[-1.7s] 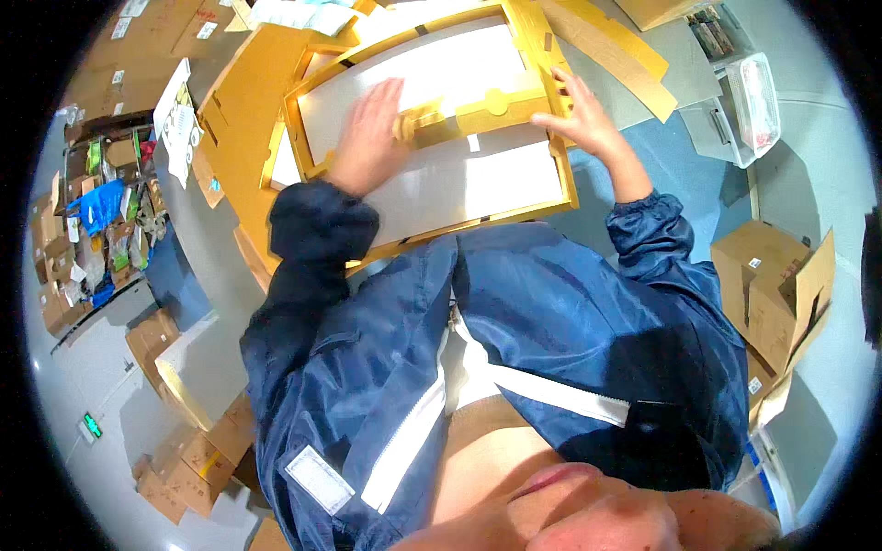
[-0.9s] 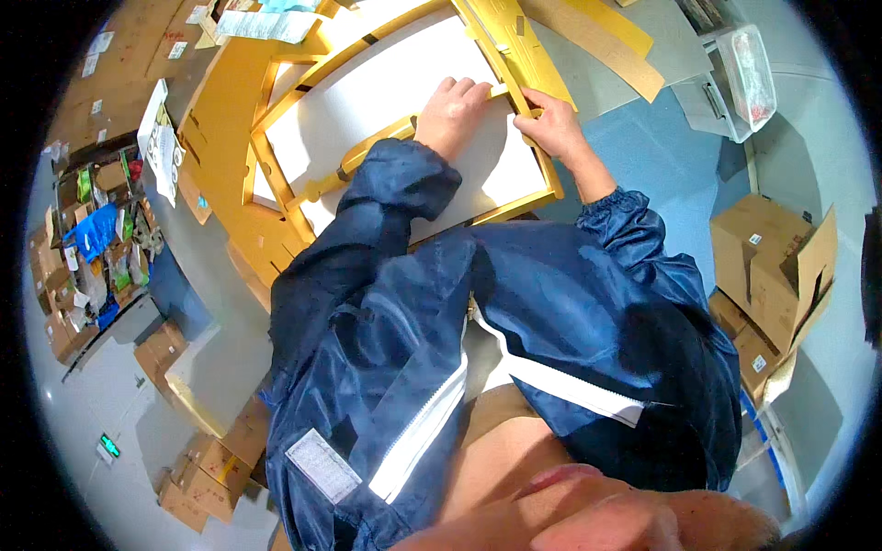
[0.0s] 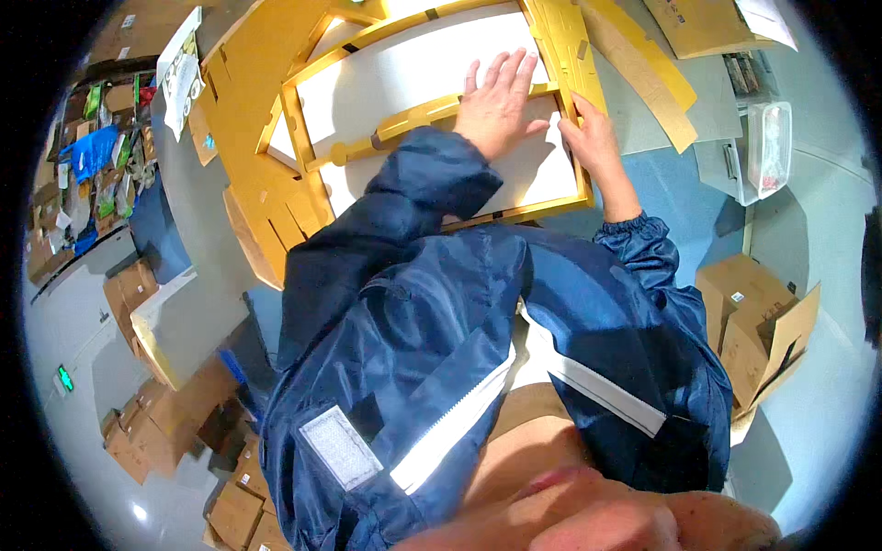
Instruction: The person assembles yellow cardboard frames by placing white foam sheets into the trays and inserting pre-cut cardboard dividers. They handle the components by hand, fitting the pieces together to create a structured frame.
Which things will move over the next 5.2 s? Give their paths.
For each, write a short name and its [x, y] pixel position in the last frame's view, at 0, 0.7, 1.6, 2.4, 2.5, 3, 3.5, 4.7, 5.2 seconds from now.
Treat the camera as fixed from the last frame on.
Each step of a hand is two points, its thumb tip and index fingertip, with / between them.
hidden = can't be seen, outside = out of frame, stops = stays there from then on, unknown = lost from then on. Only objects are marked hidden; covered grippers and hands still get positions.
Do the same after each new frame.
yellow cardboard tray with white base: [434, 121] [454, 116] [441, 129] [440, 106] stops
yellow cardboard divider with three round tabs: [430, 112] [459, 117] [448, 111] stops
yellow cardboard divider with two round tabs: [575, 55] [575, 55] [586, 73] [638, 79] [638, 73] [626, 106] [581, 89] [434, 154] [433, 173]
left hand: [536, 110]/[531, 61] [431, 132]/[430, 126] [329, 177]/[321, 173] [501, 100]/[485, 58] [581, 99]/[568, 66] [577, 140]/[617, 135] [536, 30]/[543, 14] [378, 171]/[374, 156] [341, 185]/[337, 178]
right hand: [563, 118]/[567, 92] [499, 115]/[498, 107] [585, 108]/[615, 85] [646, 89]/[636, 82] [654, 90]/[641, 84] [643, 154]/[611, 107] [605, 25]/[576, 13] [468, 191]/[434, 111] [502, 180]/[494, 149]

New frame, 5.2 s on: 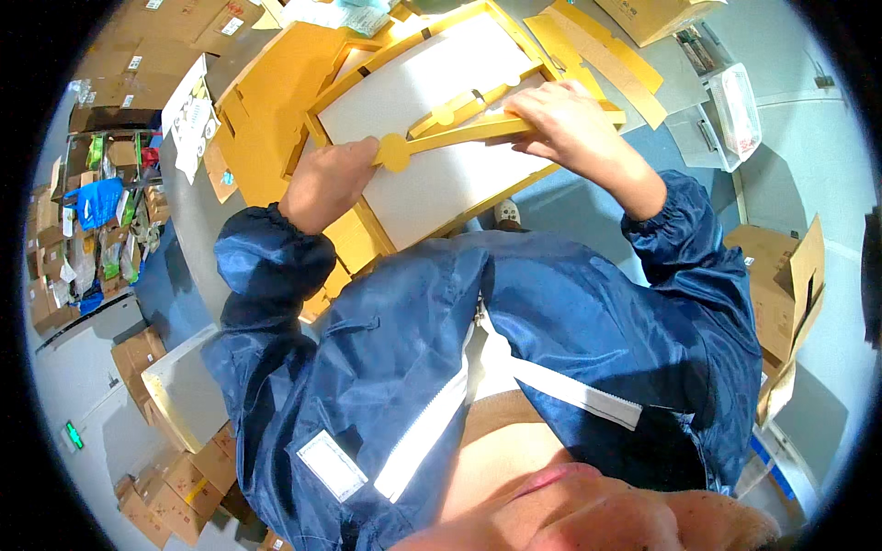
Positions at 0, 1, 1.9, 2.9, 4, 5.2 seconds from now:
yellow cardboard tray with white base: [438, 121] [449, 132] [492, 126] [496, 119] [480, 120] [464, 117]
yellow cardboard divider with three round tabs: [441, 117] [441, 117] [441, 117] [441, 117] [479, 102] [472, 104]
yellow cardboard divider with two round tabs: [462, 134] [457, 102] [458, 100] [480, 121] [475, 120] [469, 125]
left hand: [373, 160]/[369, 155] [341, 98]/[327, 75] [363, 106]/[355, 111] [393, 111]/[390, 97] [468, 140]/[462, 135] [465, 144]/[456, 143]
right hand: [521, 135]/[511, 105] [410, 110]/[427, 106] [401, 92]/[405, 93] [484, 135]/[499, 126] [485, 128]/[487, 123] [484, 140]/[477, 135]

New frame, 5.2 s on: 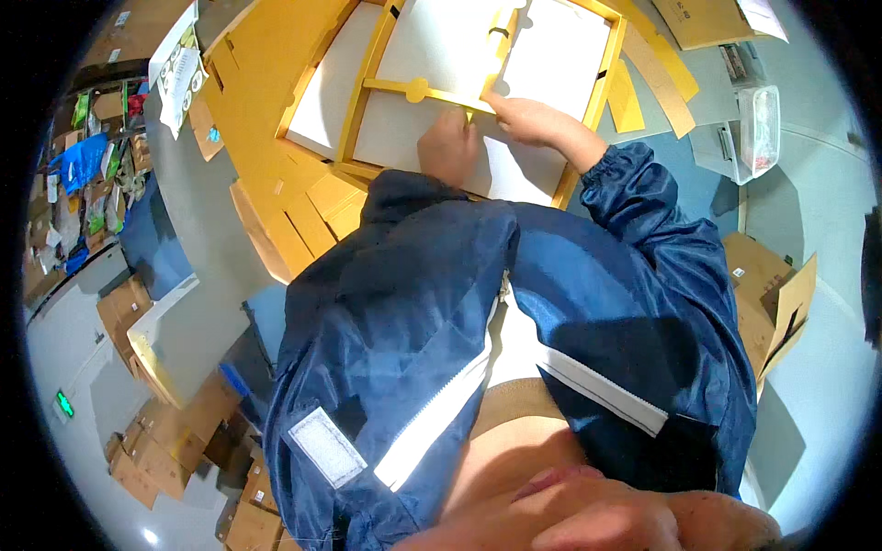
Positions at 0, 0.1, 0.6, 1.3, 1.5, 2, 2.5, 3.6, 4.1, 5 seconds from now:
yellow cardboard tray with white base: [482, 96] [482, 96] [482, 96] [482, 96] [482, 96] [482, 96] [482, 96] [482, 96] [477, 93] [469, 76]
yellow cardboard divider with three round tabs: [487, 80] [490, 79] [481, 84] [476, 79] [476, 76] [473, 79] [469, 82] stops
yellow cardboard divider with two round tabs: [481, 106] [484, 105] [480, 110] [474, 104] [475, 103] [472, 106] [473, 105] [449, 93] [453, 100] [474, 98]
left hand: [473, 125]/[464, 123] [474, 124]/[465, 123] [470, 125]/[463, 118] [474, 126]/[464, 121] [473, 127]/[465, 121] [475, 131]/[468, 118] [471, 128]/[462, 119] [390, 112]/[359, 98] [356, 107]/[349, 102] [565, 132]/[582, 109]
right hand: [495, 125]/[488, 117] [498, 122]/[490, 113] [495, 129]/[485, 123] [496, 123]/[476, 115] [497, 120]/[480, 111] [491, 119]/[487, 104] [492, 116]/[490, 105] [431, 91]/[440, 65] [385, 95]/[387, 91] [574, 161]/[591, 124]

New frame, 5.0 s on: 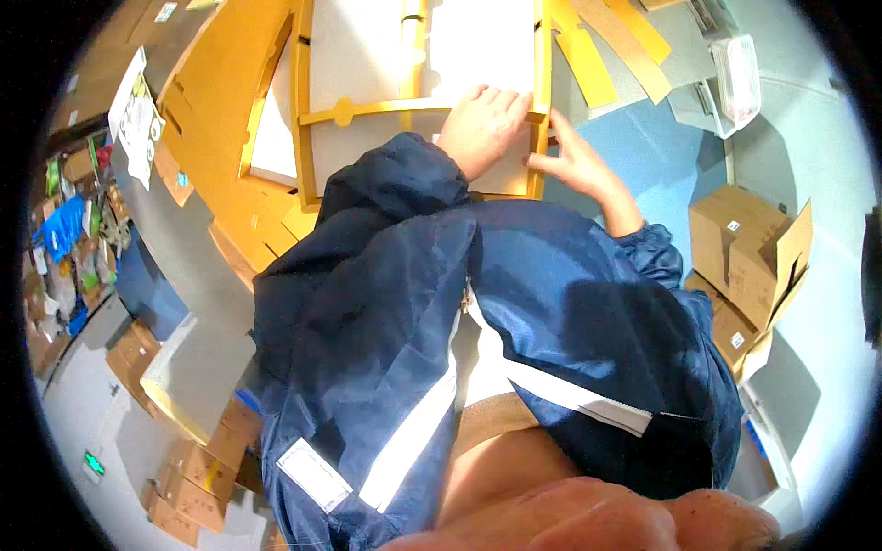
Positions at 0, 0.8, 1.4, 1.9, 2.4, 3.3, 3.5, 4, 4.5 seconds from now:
yellow cardboard tray with white base: [418, 76] [410, 75] [409, 106] [412, 102] [393, 95] [397, 73] [385, 58] [392, 52] [392, 52]
yellow cardboard divider with three round tabs: [412, 69] [412, 69] [412, 69] [402, 101] [381, 49] stops
yellow cardboard divider with two round tabs: [416, 105] [409, 107] [401, 105] [402, 96] [379, 98] [395, 96] [386, 96] stops
yellow cardboard divider with two round tabs: [572, 34] [572, 34] [572, 34] [572, 34] [572, 34] [572, 34] [572, 34] [559, 34] [631, 9]
left hand: [515, 124]/[528, 97] [507, 119]/[514, 105] [360, 211]/[331, 213] [367, 191]/[349, 197] [369, 168]/[329, 158] [380, 96]/[362, 74] [380, 90]/[350, 61] [424, 84]/[404, 40] [618, 38]/[621, 39]
right hand: [530, 151]/[545, 108] [516, 147]/[531, 115] [425, 171]/[401, 168] [412, 186]/[392, 187] [459, 117]/[461, 86] [399, 101]/[412, 92] [476, 28]/[478, 16] [568, 69]/[585, 61] [655, 56]/[631, 39]

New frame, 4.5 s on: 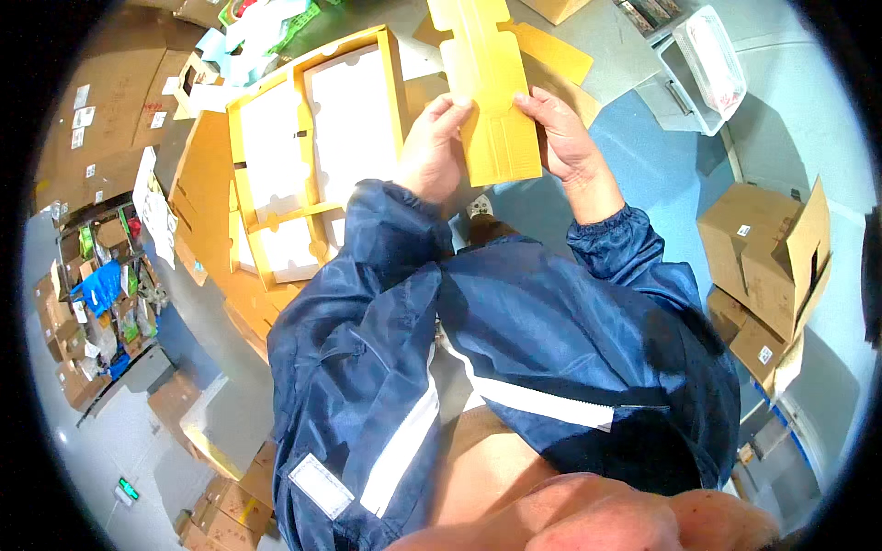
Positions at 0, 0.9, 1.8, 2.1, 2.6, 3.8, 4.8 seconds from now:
yellow cardboard tray with white base: [311, 158] [311, 158] [311, 158] [311, 158] [311, 158] [311, 180] [325, 173]
yellow cardboard divider with two round tabs: [481, 55] [464, 112] [415, 142] [354, 176] [359, 181] [298, 132] [316, 133]
left hand: [467, 99]/[480, 93] [426, 74]/[436, 56] [330, 195]/[276, 166] [322, 218]/[312, 206] [303, 238]/[297, 228] [249, 181]/[223, 161] [249, 176]/[238, 175]
right hand: [519, 95]/[497, 86] [483, 53]/[461, 55] [426, 151]/[428, 143] [383, 183]/[328, 153] [417, 154]/[403, 138] [259, 165]/[269, 153] [307, 131]/[300, 97]

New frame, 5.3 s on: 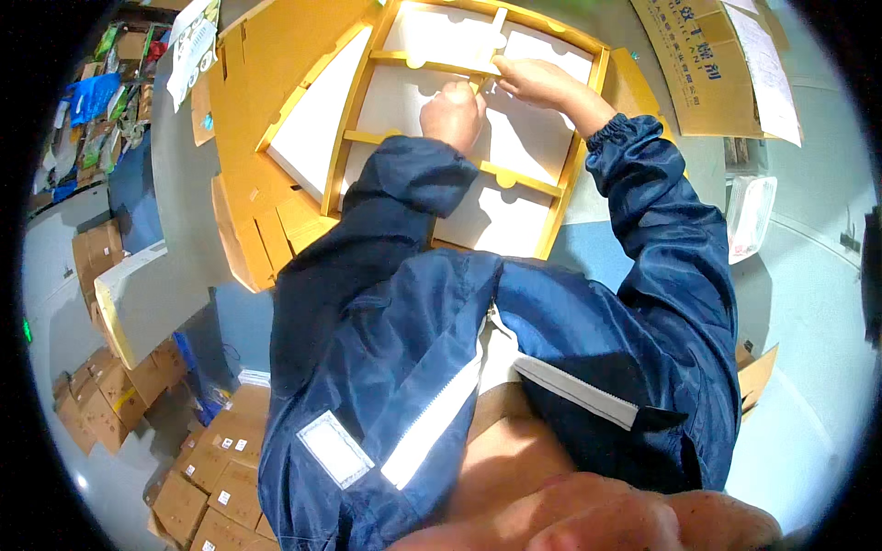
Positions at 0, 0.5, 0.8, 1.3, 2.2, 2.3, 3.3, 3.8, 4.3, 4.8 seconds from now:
yellow cardboard tray with white base: [466, 124] [461, 125] [461, 125] [461, 125] [461, 133] [460, 129] [442, 125] [439, 124] [438, 117] [519, 45]
yellow cardboard divider with three round tabs: [471, 99] [466, 106] [467, 107] [468, 111] [448, 101] [448, 101] [448, 101] [448, 101] [448, 101] [521, 25]
yellow cardboard divider with two round tabs: [462, 163] [462, 163] [462, 163] [462, 163] [462, 163] [462, 163] [462, 163] [462, 163] [462, 163] [521, 90]
yellow cardboard divider with two round tabs: [482, 74] [476, 74] [476, 77] [474, 78] [447, 86] [446, 80] [434, 76] [436, 78] [430, 69] outside
left hand: [481, 97]/[464, 101] [478, 96]/[466, 97] [475, 97]/[466, 96] [477, 97]/[468, 94] [546, 103]/[548, 98] [546, 101]/[547, 97] [550, 96]/[551, 85] [511, 83]/[480, 35] [322, 134]/[325, 123] [383, 85]/[386, 56]
right hand: [497, 83]/[499, 75] [494, 91]/[489, 81] [499, 88]/[489, 75] [497, 82]/[491, 72] [560, 148]/[577, 121] [558, 149]/[574, 123] [541, 152]/[563, 119] [560, 101]/[570, 91] [552, 143]/[551, 133] [682, 186]/[677, 150]

